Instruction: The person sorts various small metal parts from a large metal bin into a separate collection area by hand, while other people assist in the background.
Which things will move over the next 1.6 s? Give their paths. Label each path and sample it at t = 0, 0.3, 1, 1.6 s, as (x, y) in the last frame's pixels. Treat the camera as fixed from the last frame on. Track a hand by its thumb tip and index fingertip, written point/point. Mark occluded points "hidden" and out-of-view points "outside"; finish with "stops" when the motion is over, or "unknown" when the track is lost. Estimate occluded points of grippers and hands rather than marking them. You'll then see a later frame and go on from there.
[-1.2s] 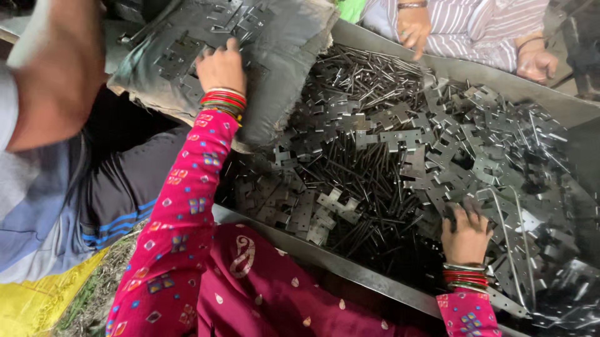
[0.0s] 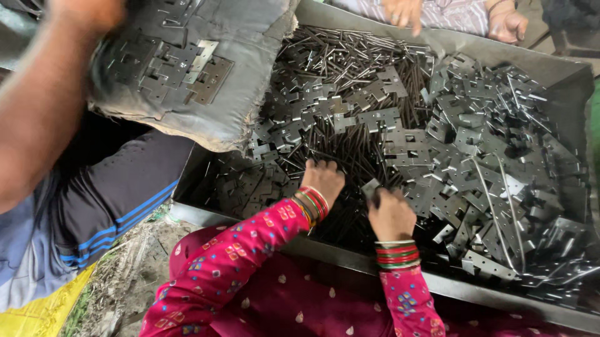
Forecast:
flat steel hinge plates: (372, 191) (383, 192) (377, 204) (221, 10)
thin steel hinge pin: hidden (340, 161) (290, 82) (239, 1)
left hand: (331, 186)/(334, 181) (349, 161)/(347, 151) (379, 209)/(373, 191) (235, 15)/(232, 13)
right hand: (370, 201)/(379, 199) (377, 200)/(391, 197) (385, 201)/(371, 192) (408, 177)/(415, 169)

